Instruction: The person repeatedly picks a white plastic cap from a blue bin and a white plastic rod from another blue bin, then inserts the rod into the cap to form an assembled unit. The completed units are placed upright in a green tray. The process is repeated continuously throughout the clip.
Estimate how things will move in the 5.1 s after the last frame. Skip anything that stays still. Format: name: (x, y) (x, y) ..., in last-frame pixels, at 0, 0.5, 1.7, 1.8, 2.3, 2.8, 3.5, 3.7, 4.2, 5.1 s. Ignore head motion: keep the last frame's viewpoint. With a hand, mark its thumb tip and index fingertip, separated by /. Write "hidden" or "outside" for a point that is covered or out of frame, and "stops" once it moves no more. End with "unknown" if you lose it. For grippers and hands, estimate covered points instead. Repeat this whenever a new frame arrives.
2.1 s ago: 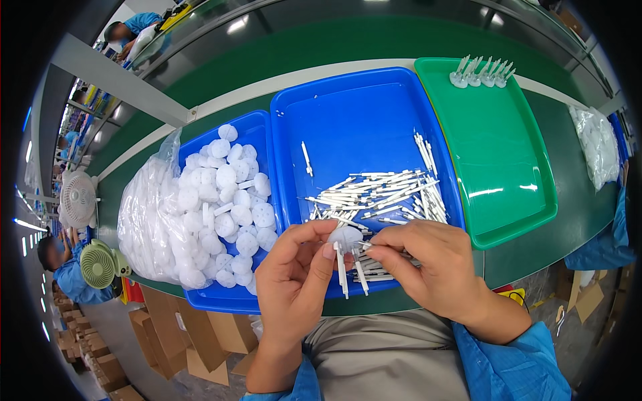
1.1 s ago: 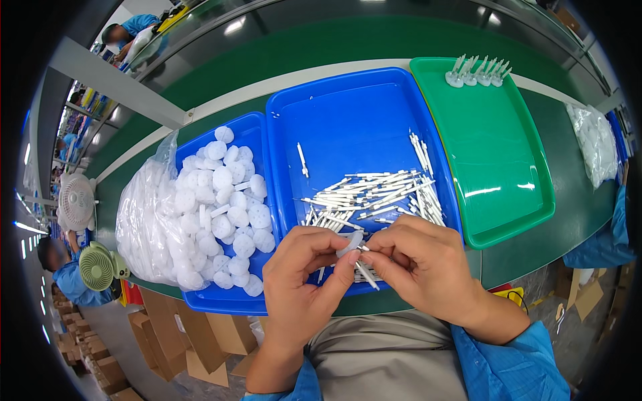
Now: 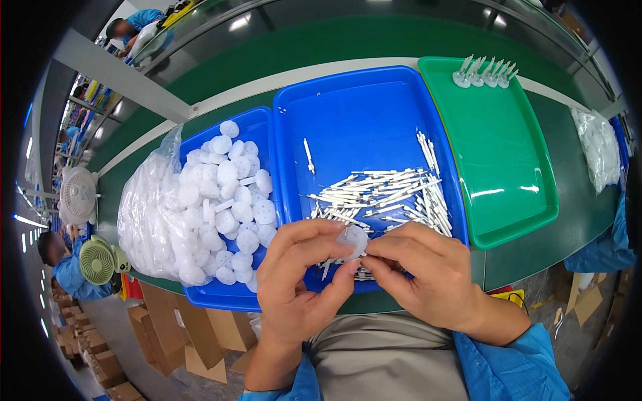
white plastic cap with rods: (352, 242) (357, 242) (444, 78) stops
white plastic cap: hidden hidden hidden hidden hidden (314, 227) (352, 231) (354, 230) (355, 238) (353, 245)
white plastic rod: hidden hidden hidden hidden hidden (395, 227) (369, 240) (370, 240) (366, 247) (367, 258)
left hand: (345, 263)/(342, 245) (352, 260)/(351, 236) (251, 240)/(249, 218) (246, 236)/(243, 217) (244, 230)/(241, 216) (313, 235)/(302, 210) (345, 242)/(341, 221) (348, 245)/(342, 225) (350, 253)/(343, 237) (353, 268)/(346, 243)
right hand: (368, 262)/(369, 248) (374, 268)/(370, 248) (464, 85)/(466, 74) (457, 76)/(459, 74) (450, 77)/(454, 81) (402, 238)/(405, 226) (378, 250)/(380, 238) (379, 251)/(379, 238) (372, 259)/(374, 247) (370, 263)/(371, 247)

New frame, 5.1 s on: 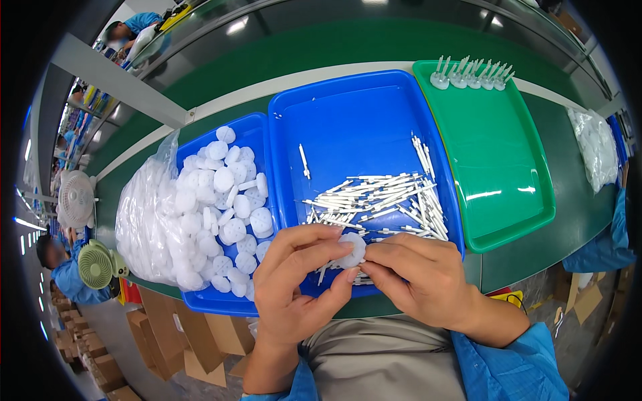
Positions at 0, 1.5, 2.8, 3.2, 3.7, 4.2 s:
white plastic cap: (349, 250) (347, 237) (351, 248) (349, 252) (346, 251) (338, 250)
white plastic rod: (363, 262) (346, 266) (364, 278) hidden hidden hidden
white plastic rod: hidden (367, 246) (361, 253) (365, 265) (366, 265) hidden
left hand: (349, 272)/(342, 247) (334, 251)/(332, 222) (346, 260)/(338, 249) (353, 274)/(342, 248) (349, 273)/(340, 248) (345, 269)/(319, 242)
right hand: (366, 267)/(367, 251) (370, 256)/(376, 246) (365, 262)/(369, 257) (365, 271)/(365, 255) (371, 271)/(370, 251) (382, 262)/(386, 251)

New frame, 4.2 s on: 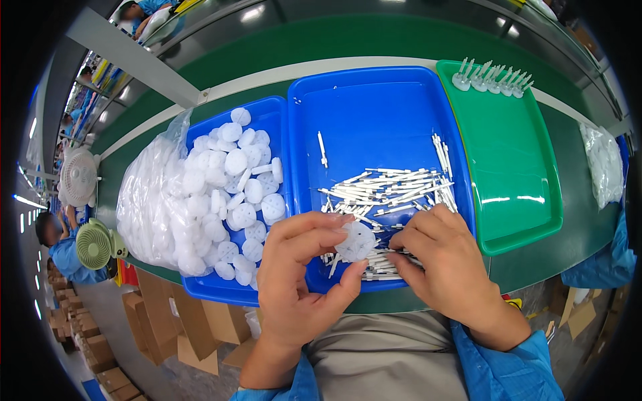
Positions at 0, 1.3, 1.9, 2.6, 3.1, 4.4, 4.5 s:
white plastic cap: (355, 242) (363, 232) (366, 246) (361, 239) (351, 230) (352, 224) (353, 224)
white plastic rod: (393, 251) (383, 249) (381, 255) (375, 251) hidden hidden hidden
left hand: (359, 262)/(337, 232) (348, 248)/(348, 223) (365, 259)/(356, 241) (362, 252)/(350, 224) (350, 249)/(345, 224) (338, 236)/(340, 212) (339, 236)/(340, 213)
right hand: (394, 258)/(399, 247) (384, 262)/(389, 251) (381, 268)/(386, 260) (377, 259)/(380, 245) (396, 237)/(396, 217) (386, 244)/(394, 235) (386, 245)/(394, 236)

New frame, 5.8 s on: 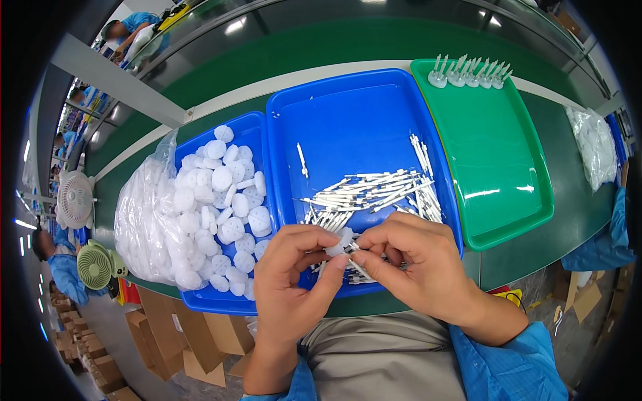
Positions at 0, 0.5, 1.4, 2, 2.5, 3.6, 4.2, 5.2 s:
white plastic cap: (339, 242) (341, 245) (341, 244) (342, 247) (492, 95) (504, 97) stops
white plastic cap: hidden hidden hidden hidden hidden (242, 245) (327, 239) (251, 219)
left hand: (340, 258)/(333, 238) (339, 254)/(332, 245) (339, 265)/(332, 251) (337, 260)/(330, 230) (258, 245)/(235, 219) (252, 243)/(237, 224) (329, 247)/(316, 220) (251, 228)/(249, 215)
right hand: (359, 258)/(365, 248) (360, 258)/(366, 252) (359, 265)/(357, 252) (374, 263)/(367, 243) (494, 106)/(498, 92) (389, 250)/(394, 241) (363, 264)/(365, 245) (482, 74)/(480, 59)

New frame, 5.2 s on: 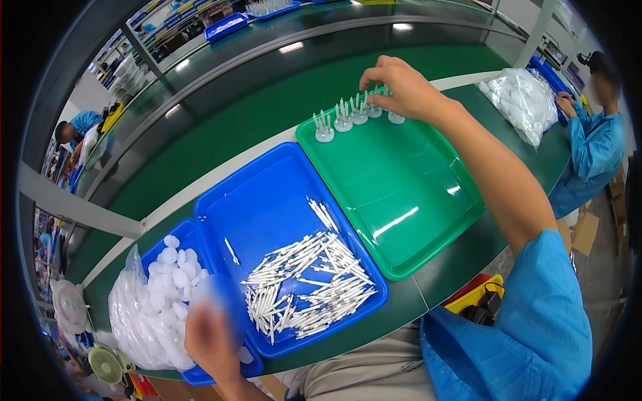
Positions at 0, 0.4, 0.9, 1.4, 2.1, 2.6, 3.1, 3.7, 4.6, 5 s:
white plastic cap: (213, 305) (216, 302) (219, 310) (221, 310) (244, 308) (265, 298) (274, 302) (281, 305) (277, 309) (282, 313)
white plastic rod: hidden hidden hidden hidden hidden (308, 285) (290, 307) (294, 307) (292, 316) hidden
left hand: (215, 312)/(210, 302) (217, 310)/(214, 303) (219, 312)/(215, 303) (222, 313)/(218, 305) (241, 313)/(231, 293) (264, 304)/(253, 289) (268, 309)/(263, 295) (284, 315)/(272, 302) (285, 323)/(266, 310) (286, 326)/(273, 308)
right hand: (373, 102)/(367, 88) (374, 106)/(366, 97) (370, 105)/(367, 102) (372, 108)/(367, 102) (336, 304)/(332, 289) (316, 296)/(315, 285) (301, 314)/(295, 305) (299, 315)/(297, 305) (298, 318)/(292, 307) (303, 321)/(292, 311)

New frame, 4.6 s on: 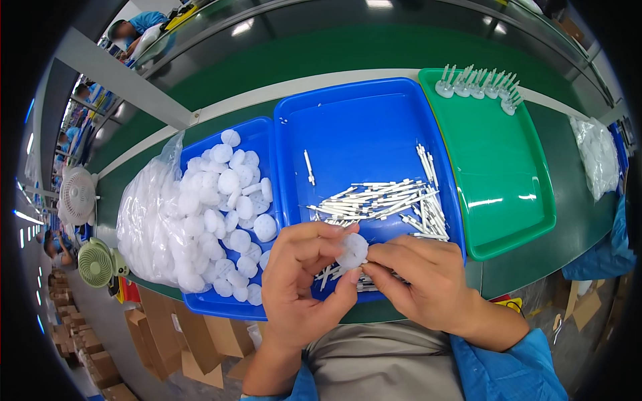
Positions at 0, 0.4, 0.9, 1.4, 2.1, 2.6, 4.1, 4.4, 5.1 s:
white plastic cap: (351, 251) (353, 256) (357, 257) (362, 260) (347, 241) (350, 242) (353, 257) (354, 262) (352, 265)
white plastic rod: (364, 264) hidden hidden hidden (349, 270) (364, 271) hidden hidden hidden
white plastic rod: hidden hidden hidden hidden (370, 252) (371, 256) (367, 268) (367, 272) hidden
left hand: (351, 270)/(341, 248) (349, 273)/(349, 248) (354, 277)/(352, 262) (363, 280)/(370, 257) (334, 249)/(331, 225) (342, 261)/(341, 239) (355, 274)/(345, 247) (353, 281)/(348, 245) (355, 285)/(348, 270)
right hand: (368, 268)/(370, 253) (370, 272)/(369, 258) (370, 278)/(372, 263) (374, 284)/(375, 268) (381, 264)/(373, 244) (378, 270)/(378, 258) (368, 273)/(365, 259) (368, 278)/(368, 265) (389, 267)/(384, 246)

